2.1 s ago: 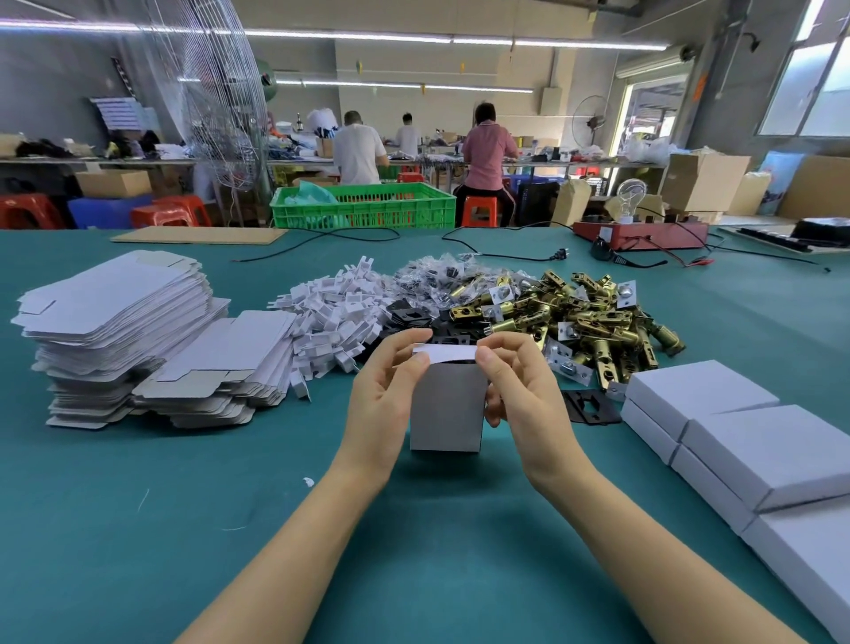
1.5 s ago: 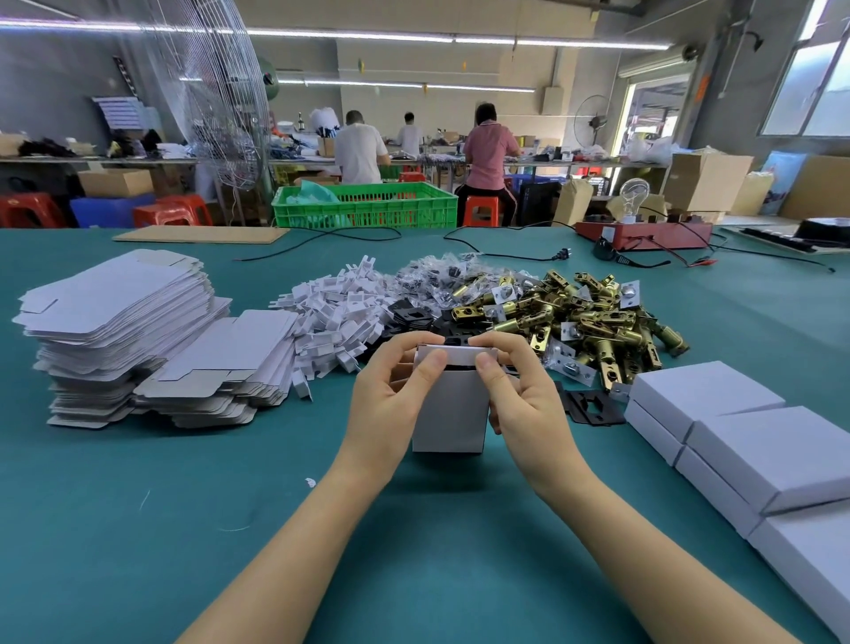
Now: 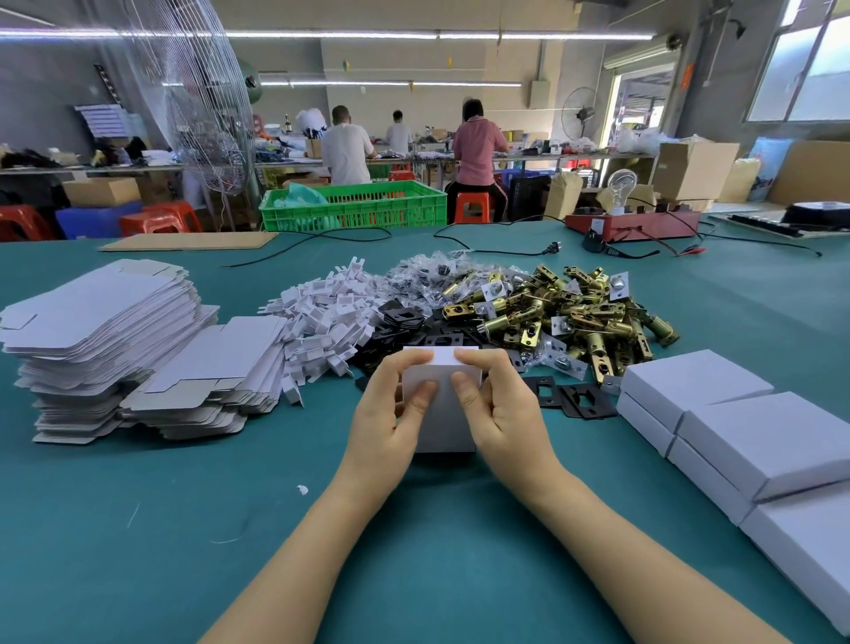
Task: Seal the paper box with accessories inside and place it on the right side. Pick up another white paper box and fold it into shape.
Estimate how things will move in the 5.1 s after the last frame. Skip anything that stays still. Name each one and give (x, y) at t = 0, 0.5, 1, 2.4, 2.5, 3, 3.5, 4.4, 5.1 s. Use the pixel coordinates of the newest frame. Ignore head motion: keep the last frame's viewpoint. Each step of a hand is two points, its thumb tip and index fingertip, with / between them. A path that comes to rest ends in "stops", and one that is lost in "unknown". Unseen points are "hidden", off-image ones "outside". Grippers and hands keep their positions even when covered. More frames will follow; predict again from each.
white paper box: (442, 400) (447, 403) (479, 350) (828, 516) stops
white paper box: (216, 359) (216, 359) (216, 359) (216, 359) (216, 359) (216, 359) (225, 350) (427, 375) (461, 355)
left hand: (433, 383)/(435, 357) (451, 402)/(432, 395) (421, 386)/(430, 399) (427, 402)/(439, 407) (426, 402)/(439, 407) (417, 400)/(432, 402) (251, 357)/(227, 324) (401, 375)/(407, 374) (437, 398)/(455, 385)
right hand: (458, 375)/(452, 355) (456, 381)/(461, 373) (502, 327)/(506, 316) (716, 361)/(728, 353) (580, 353)/(588, 373) (458, 398)/(481, 421) (469, 392)/(484, 416) (478, 353)/(481, 397) (454, 359)/(494, 299)

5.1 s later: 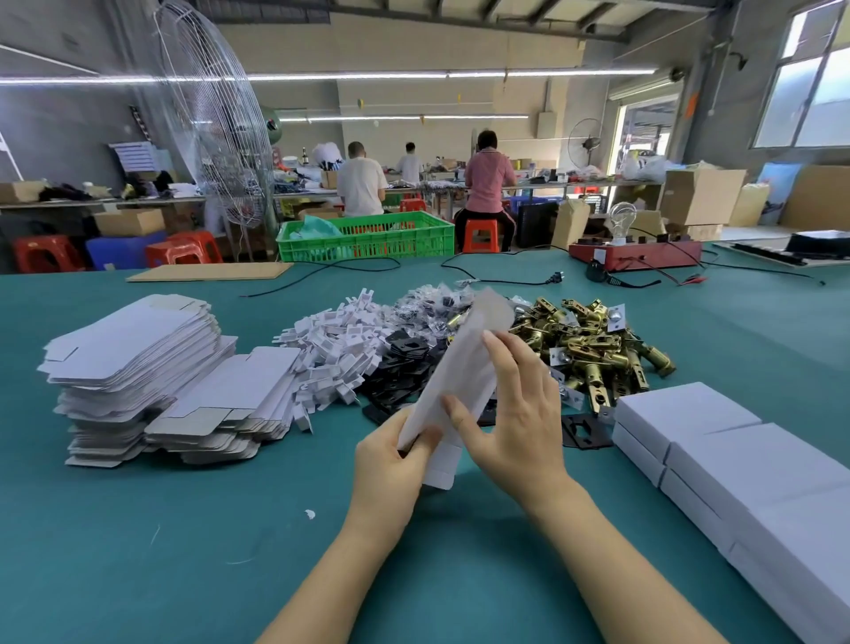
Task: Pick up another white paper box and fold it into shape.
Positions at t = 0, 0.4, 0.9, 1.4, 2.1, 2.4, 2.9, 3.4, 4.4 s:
white paper box: (454, 388) (459, 395) (422, 405) (407, 404) (412, 388) (416, 397) (453, 410) (437, 411) (457, 400)
left hand: (433, 428)/(450, 415) (430, 423)/(433, 409) (398, 416)/(372, 392) (432, 433)/(388, 364) (441, 415)/(383, 375) (449, 410)/(414, 379) (441, 406)/(438, 376) (416, 384)/(420, 385) (439, 408)/(440, 386)
right hand: (449, 391)/(485, 335) (468, 375)/(494, 366) (444, 411)/(444, 392) (417, 398)/(414, 399) (398, 407)/(465, 334) (418, 384)/(422, 369) (466, 366)/(457, 373) (451, 376)/(447, 385) (486, 358)/(472, 374)

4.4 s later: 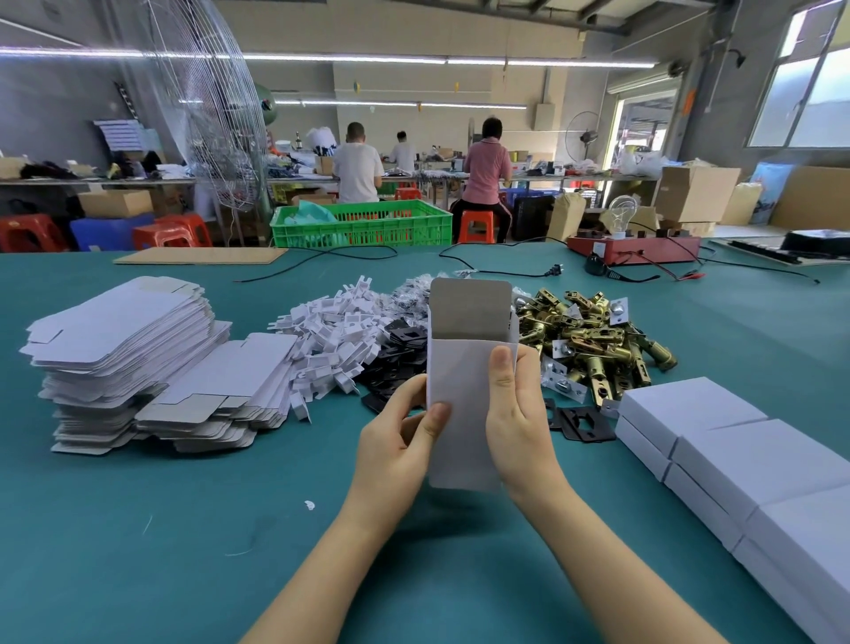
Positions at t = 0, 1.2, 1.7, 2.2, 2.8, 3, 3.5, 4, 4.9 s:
white paper box: (469, 392) (458, 408) (457, 414) (470, 419) (475, 426) (475, 426) (472, 432) (444, 444) (450, 446)
left hand: (448, 400)/(449, 377) (451, 404)/(433, 346) (452, 404)/(436, 357) (460, 404)/(450, 355) (460, 402)/(454, 355) (459, 403)/(451, 355) (459, 395)/(452, 352) (412, 354)/(421, 329) (416, 349)/(434, 352)
right hand: (499, 349)/(483, 365) (489, 358)/(470, 369) (498, 350)/(482, 338) (506, 342)/(497, 353) (506, 348)/(513, 336) (506, 346)/(515, 333) (484, 340)/(484, 352) (447, 366)/(435, 358) (465, 356)/(451, 349)

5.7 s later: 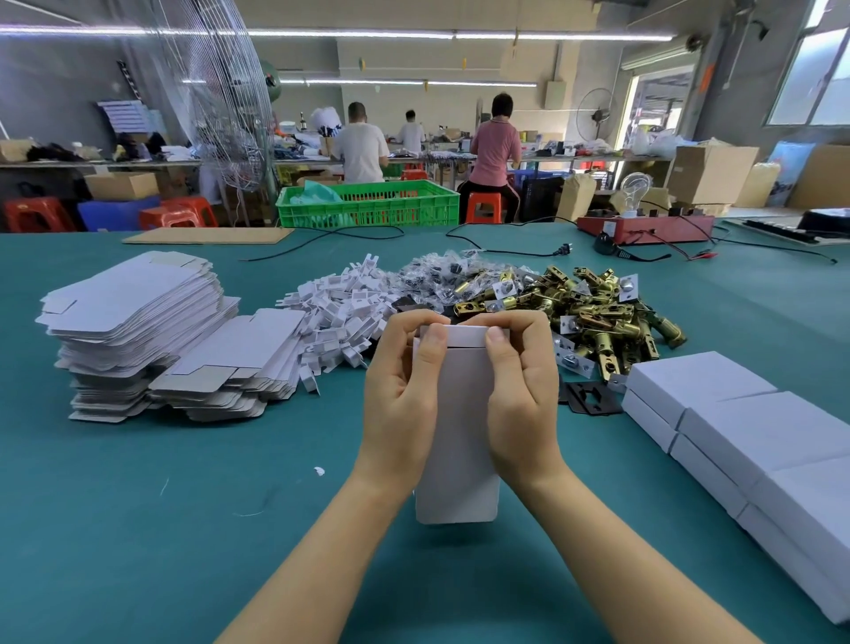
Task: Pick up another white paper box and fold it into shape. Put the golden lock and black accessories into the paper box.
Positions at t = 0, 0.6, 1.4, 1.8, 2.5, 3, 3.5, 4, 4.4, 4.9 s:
white paper box: (458, 414) (461, 418) (462, 416) (417, 373) (457, 362) (477, 366) (452, 383) (453, 382) (444, 379) (439, 382)
left hand: (439, 327)/(451, 328) (441, 332)/(460, 333) (455, 347)/(463, 342) (337, 333)/(333, 338) (461, 356)/(441, 320) (459, 415)/(465, 374) (454, 392)/(435, 370) (459, 394)/(450, 372) (447, 396)/(441, 375) (453, 401)/(439, 366)
right hand: (492, 330)/(478, 325) (495, 325)/(486, 327) (496, 321)/(482, 338) (494, 321)/(494, 347) (484, 324)/(458, 358) (489, 363)/(507, 325) (463, 351)/(462, 327) (475, 351)/(468, 330) (480, 361)/(468, 342) (549, 295)/(540, 287)

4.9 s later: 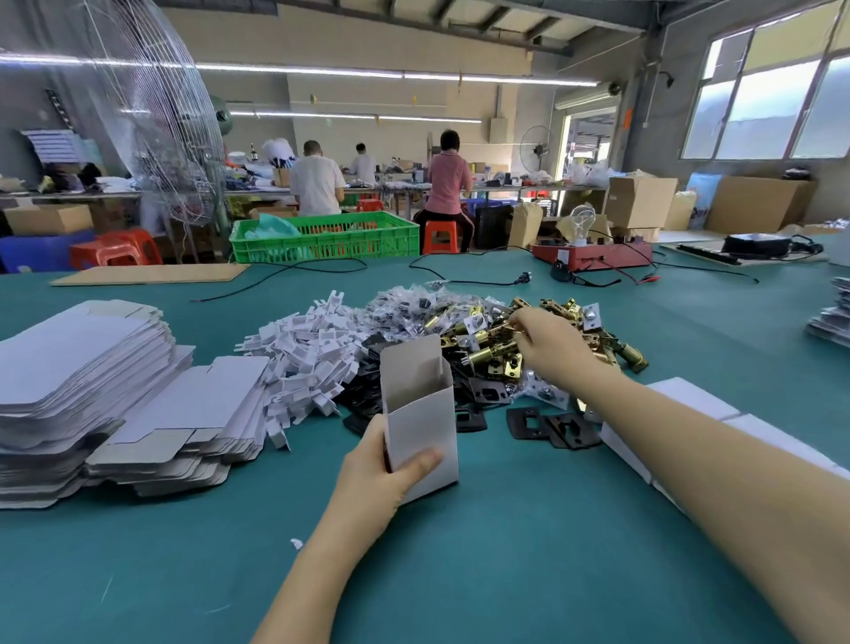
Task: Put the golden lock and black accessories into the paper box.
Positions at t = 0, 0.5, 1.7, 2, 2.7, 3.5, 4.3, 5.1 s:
white paper box: (421, 430) (419, 430) (431, 440) (430, 441) (436, 444) (429, 440) stops
golden door latch: hidden (491, 359) (493, 298) (453, 332) (451, 377) hidden hidden hidden
left hand: (437, 449)/(420, 413) (440, 450)/(418, 414) (446, 449)/(441, 417) (456, 444)/(443, 416) (455, 447)/(445, 426) (442, 446)/(440, 418) (452, 438)/(436, 408) (447, 444)/(441, 416)
right hand: (521, 330)/(511, 321) (515, 360)/(507, 351) (546, 257)/(544, 251) (499, 299)/(491, 288) (456, 345)/(450, 340) (453, 373)/(434, 370) (497, 411)/(500, 401) unknown

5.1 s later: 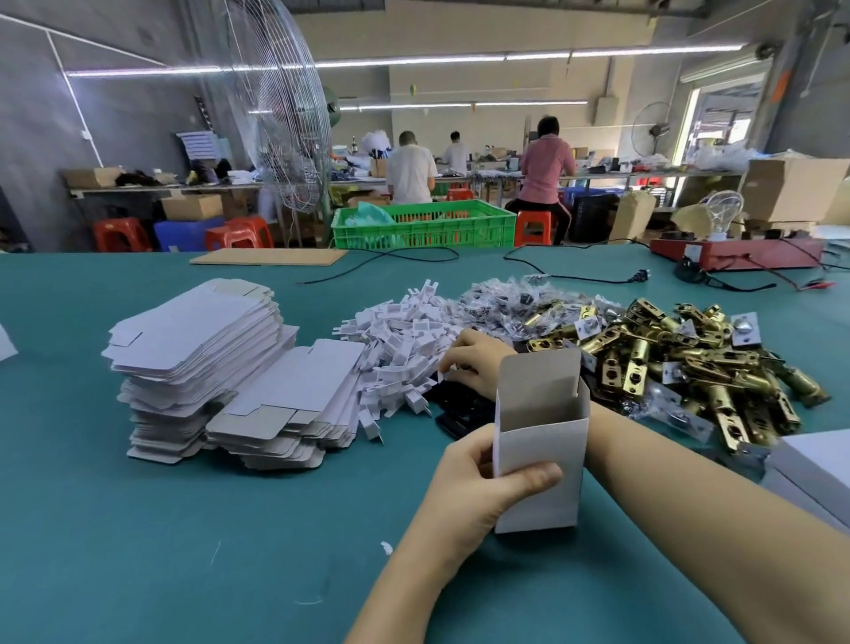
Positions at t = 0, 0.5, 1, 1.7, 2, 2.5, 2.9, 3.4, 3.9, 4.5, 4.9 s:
white paper box: (541, 458) (543, 461) (546, 464) (539, 466) (541, 478) (541, 462) stops
small white plastic piece: hidden (573, 337) (633, 330) (541, 414) hidden hidden hidden hidden hidden hidden hidden
black strike plate: (679, 504) (679, 504) (679, 504) (679, 504) (679, 504) (679, 504) (680, 504) (667, 482) (674, 491) (683, 365) (638, 354)

